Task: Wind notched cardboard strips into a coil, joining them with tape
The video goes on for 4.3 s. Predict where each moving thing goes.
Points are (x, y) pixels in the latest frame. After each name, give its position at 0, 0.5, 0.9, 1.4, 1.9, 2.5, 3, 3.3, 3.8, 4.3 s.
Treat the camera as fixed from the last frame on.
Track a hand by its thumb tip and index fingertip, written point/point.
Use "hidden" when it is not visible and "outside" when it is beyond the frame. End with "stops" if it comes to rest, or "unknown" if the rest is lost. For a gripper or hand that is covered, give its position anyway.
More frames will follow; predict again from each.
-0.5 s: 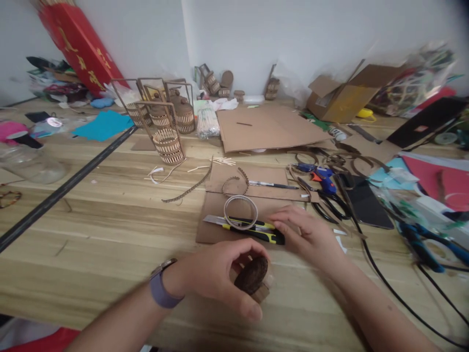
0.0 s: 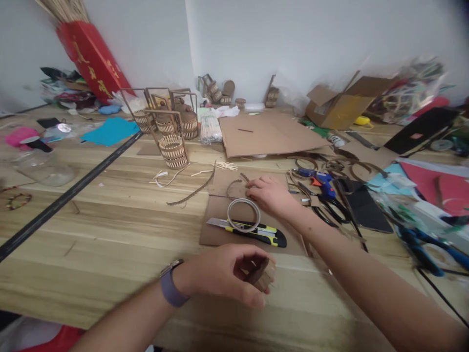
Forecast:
round cardboard coil: (260, 274) (240, 245) (254, 271) (256, 255) (254, 261) (251, 261) (249, 265) (251, 269) (256, 255) (257, 270)
notched cardboard strip: (240, 181) (283, 192) (314, 224) (370, 237) (351, 240) (350, 245) (331, 252) (335, 259) (342, 267) (341, 256)
left hand: (269, 329)/(276, 268) (235, 245)/(259, 225) (248, 293)/(279, 264) (261, 256)/(279, 248) (274, 267)/(277, 259) (273, 271)/(280, 263) (267, 278)/(277, 248) (265, 284)/(278, 250) (279, 288)/(262, 230) (275, 328)/(268, 235)
right hand: (251, 195)/(248, 196) (292, 222)/(273, 216) (275, 250)/(265, 264) (296, 252)/(274, 232) (275, 263)/(267, 255) (270, 266)/(260, 259) (265, 276)/(257, 264) (272, 281)/(261, 264) (277, 266)/(264, 263) (282, 277)/(270, 275)

